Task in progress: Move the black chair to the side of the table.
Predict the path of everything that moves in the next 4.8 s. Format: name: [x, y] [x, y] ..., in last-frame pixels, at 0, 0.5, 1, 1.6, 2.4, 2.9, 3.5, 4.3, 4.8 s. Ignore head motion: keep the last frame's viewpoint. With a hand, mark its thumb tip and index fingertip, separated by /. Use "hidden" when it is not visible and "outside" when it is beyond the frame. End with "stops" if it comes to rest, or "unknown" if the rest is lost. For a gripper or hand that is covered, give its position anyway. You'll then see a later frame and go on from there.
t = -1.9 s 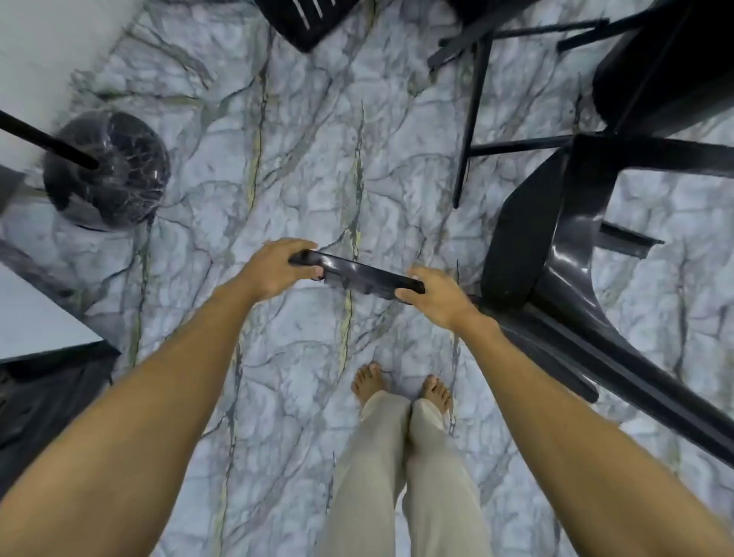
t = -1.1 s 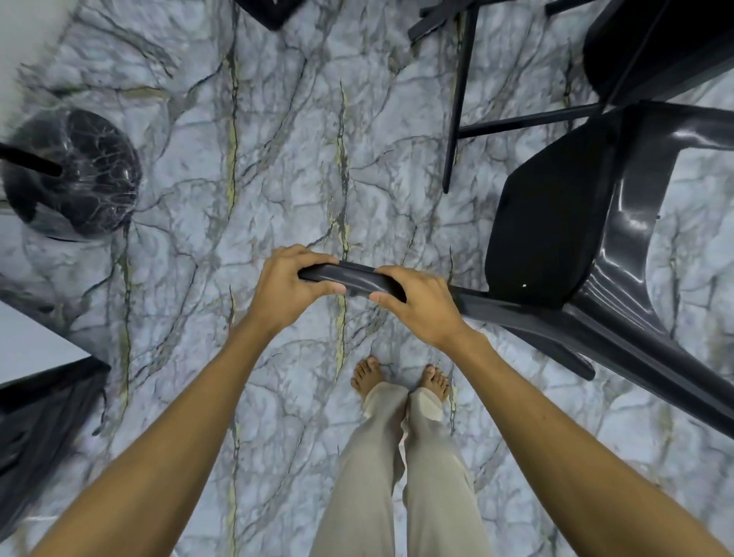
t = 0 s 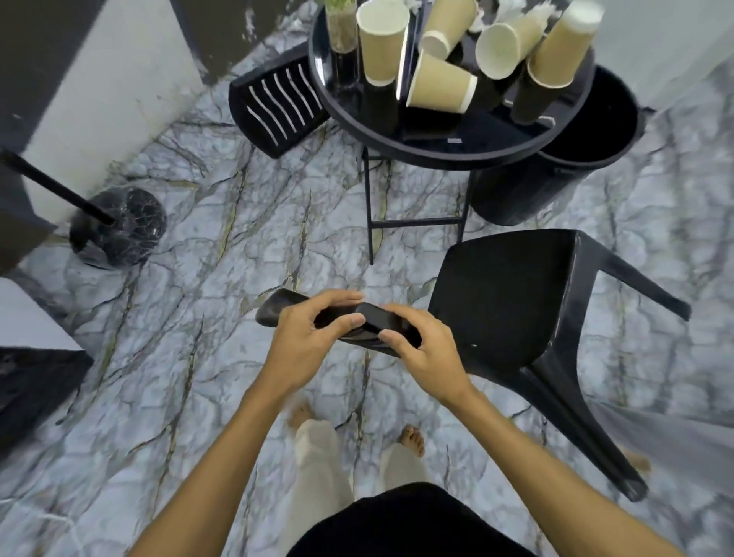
black plastic chair: [482, 327] [454, 338] [463, 334] [505, 364] [533, 372] [475, 336] [443, 286] [442, 270] [445, 285]
left hand: [360, 312]/[365, 295] [315, 374]/[322, 348] [344, 417]/[359, 387] [371, 464]/[387, 427] [532, 444]/[511, 398] [463, 416]/[459, 391] [417, 307]/[411, 283] [448, 252]/[437, 234] [459, 309]/[446, 288]
right hand: [380, 326]/[380, 310] [374, 371]/[371, 352] [377, 413]/[372, 384] outside/[671, 545] outside outside outside [725, 226]/[727, 209] [717, 280]/[711, 258]

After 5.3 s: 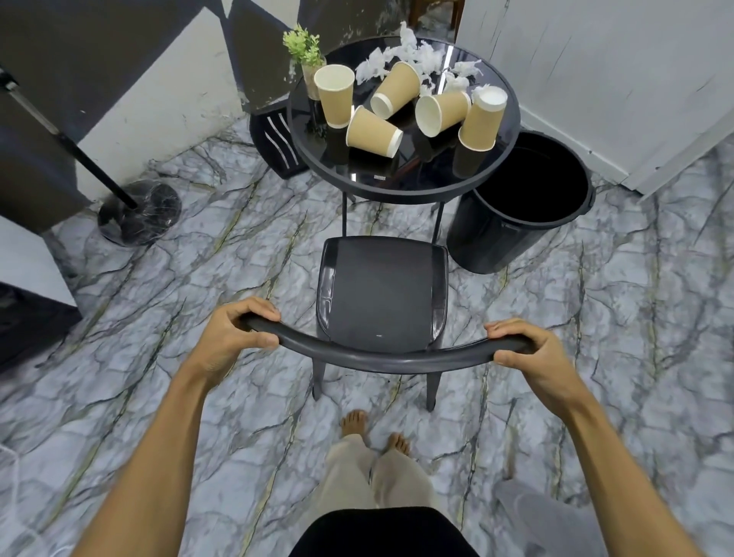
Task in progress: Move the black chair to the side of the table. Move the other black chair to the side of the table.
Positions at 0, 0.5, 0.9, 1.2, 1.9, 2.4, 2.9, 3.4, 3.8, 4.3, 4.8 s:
left hand: [280, 346]/[276, 323] [270, 326]/[284, 306] [195, 306]/[202, 282] [133, 306]/[134, 285] [121, 253]/[121, 249] [139, 154]/[140, 155] [142, 75]/[146, 79] [176, 14]/[181, 22] outside outside [289, 8]/[301, 24]
right hand: [491, 356]/[490, 338] [432, 333]/[427, 305] [297, 292]/[294, 264] [215, 279]/[223, 254] [199, 232]/[217, 227] [202, 143]/[218, 145] [202, 70]/[219, 74] [226, 21]/[231, 32] outside/[262, 8] [274, 2]/[280, 17] [266, 31]/[271, 45]

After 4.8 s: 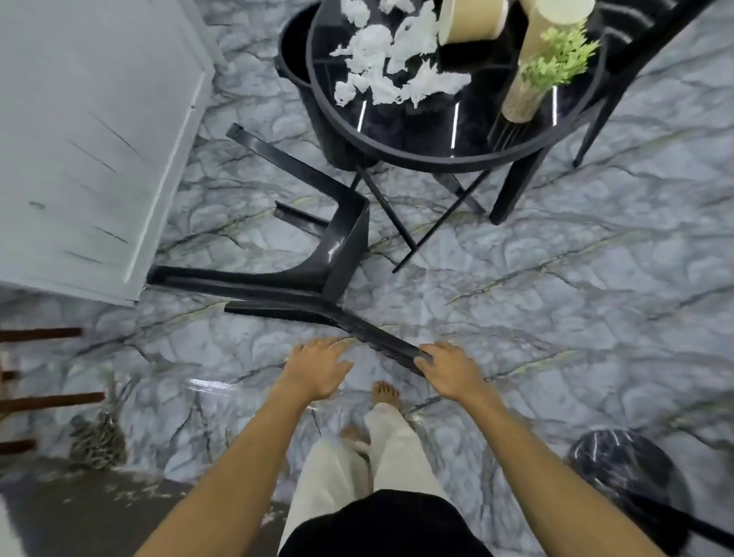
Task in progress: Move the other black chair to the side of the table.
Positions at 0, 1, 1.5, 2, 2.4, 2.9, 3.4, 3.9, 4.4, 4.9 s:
black plastic chair: [321, 281] [322, 284] [321, 282] [314, 279] [300, 282] [244, 266] [186, 262] [157, 249] [121, 235] [91, 223]
left hand: [349, 358]/[348, 336] [402, 351]/[404, 337] [406, 347]/[407, 335] [427, 363]/[433, 346] [372, 354]/[376, 334] [239, 332]/[256, 315] [58, 305]/[74, 269] outside outside outside
right hand: [417, 357]/[417, 351] [429, 370]/[436, 358] [430, 363]/[439, 356] [428, 363]/[435, 346] [422, 385]/[417, 361] [266, 357]/[280, 328] [203, 367]/[223, 340] [145, 323]/[167, 297] [39, 201]/[65, 190] [23, 178]/[12, 161]

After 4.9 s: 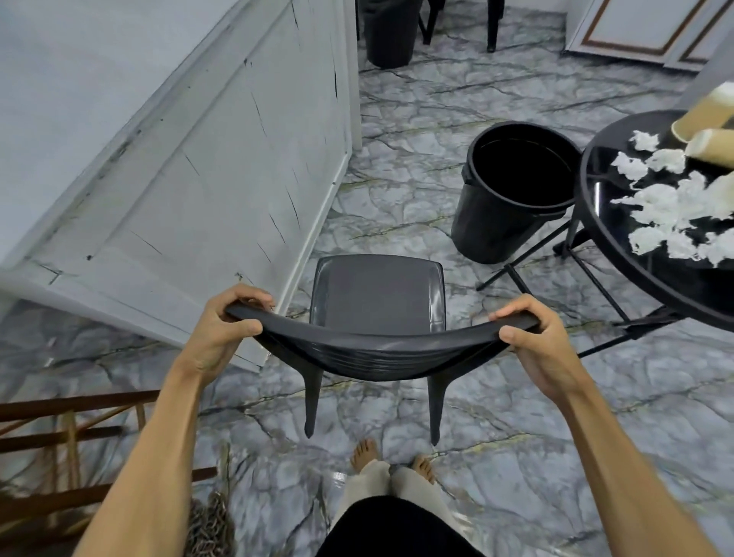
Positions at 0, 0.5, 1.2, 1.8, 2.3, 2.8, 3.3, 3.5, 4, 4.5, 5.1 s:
black plastic chair: [376, 327] [404, 329] [513, 337] [516, 312] [520, 309] [502, 319] [478, 330] [477, 330] [479, 329] [470, 328] [470, 328]
left hand: [263, 324]/[269, 302] [300, 292]/[306, 274] [485, 233]/[498, 219] [515, 169]/[526, 156] [517, 165]/[535, 152] [477, 188]/[490, 179] [423, 221]/[439, 213] [424, 220]/[440, 215] [431, 224]/[445, 220] [445, 189]/[461, 193] [462, 118]/[480, 120]
right hand: [496, 334]/[502, 320] [555, 347]/[565, 331] [733, 411]/outside [667, 336]/[695, 334] [674, 323]/[696, 325] [608, 355]/[634, 354] [538, 390]/[557, 383] [537, 391]/[554, 385] [537, 371]/[537, 363] [485, 256]/[491, 261] [500, 182]/[517, 187]

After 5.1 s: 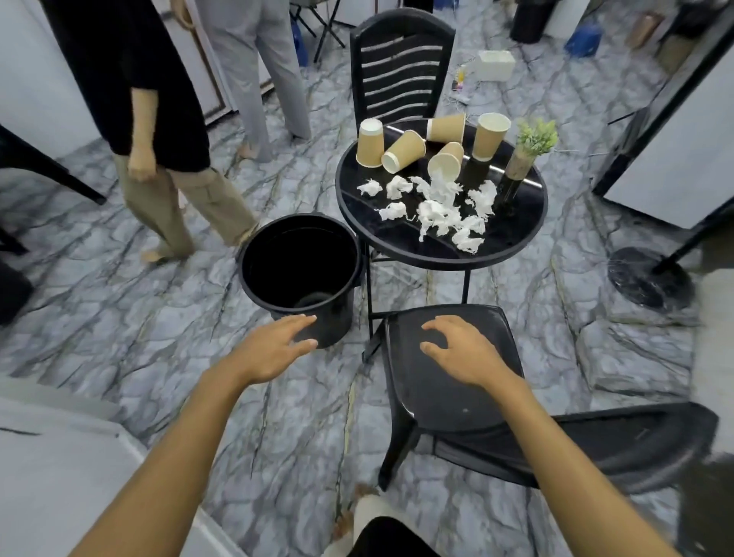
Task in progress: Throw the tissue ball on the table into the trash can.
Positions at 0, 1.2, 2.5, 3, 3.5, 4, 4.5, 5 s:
bunch of crumpled white tissues: [438, 207] [438, 207] [440, 219] [428, 227] [426, 242] [424, 247] [420, 255] [420, 256]
left hand: [315, 339]/[314, 314] [385, 199]/[383, 173] [417, 205]/[430, 164] [416, 210]/[428, 179] [423, 219]/[443, 198] [425, 209]/[433, 201] [421, 217]/[430, 207] [420, 206]/[424, 205]
right hand: [423, 342]/[423, 325] [436, 225]/[465, 216] [467, 186]/[493, 173] [423, 216]/[450, 193] [423, 219]/[440, 209] [428, 216]/[431, 211] [425, 222]/[434, 211] [428, 214]/[433, 208]

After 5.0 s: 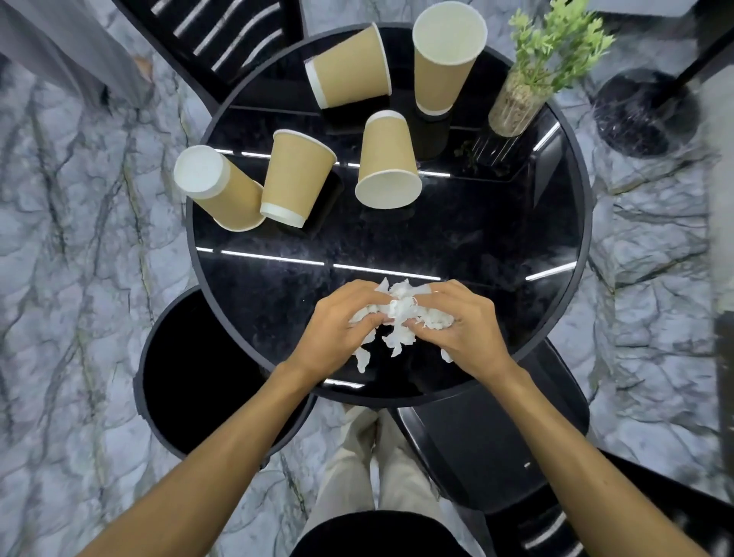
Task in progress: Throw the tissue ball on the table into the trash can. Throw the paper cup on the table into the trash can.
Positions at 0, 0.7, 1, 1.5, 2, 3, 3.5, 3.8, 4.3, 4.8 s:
bunch of crumpled white tissues: [399, 312] [206, 337] [195, 361] [261, 368] [276, 368] stops
brown paper cup: [220, 188] [220, 188] [220, 188] [220, 188] [220, 188] [220, 188] [229, 188] [226, 194] [155, 325] [113, 428]
brown paper cup: [297, 177] [297, 177] [297, 177] [297, 177] [297, 177] [297, 177] [290, 179] [289, 185] [223, 278] [134, 379]
left hand: [385, 310]/[391, 299] [82, 401]/[82, 381] [71, 417]/[76, 403] [199, 407]/[187, 389] [141, 424]/[130, 396] [220, 260]/[202, 216] [221, 175]/[203, 131] [217, 185]/[204, 144] [130, 333]/[109, 296] [73, 442]/[54, 415]
right hand: [407, 320]/[409, 300] [123, 393]/[110, 366] [105, 405]/[92, 387] [230, 393]/[223, 374] [168, 408]/[157, 391] [277, 264]/[274, 227] [255, 210]/[258, 157] [258, 223]/[259, 175] [182, 333]/[182, 282] [89, 433]/[96, 394]

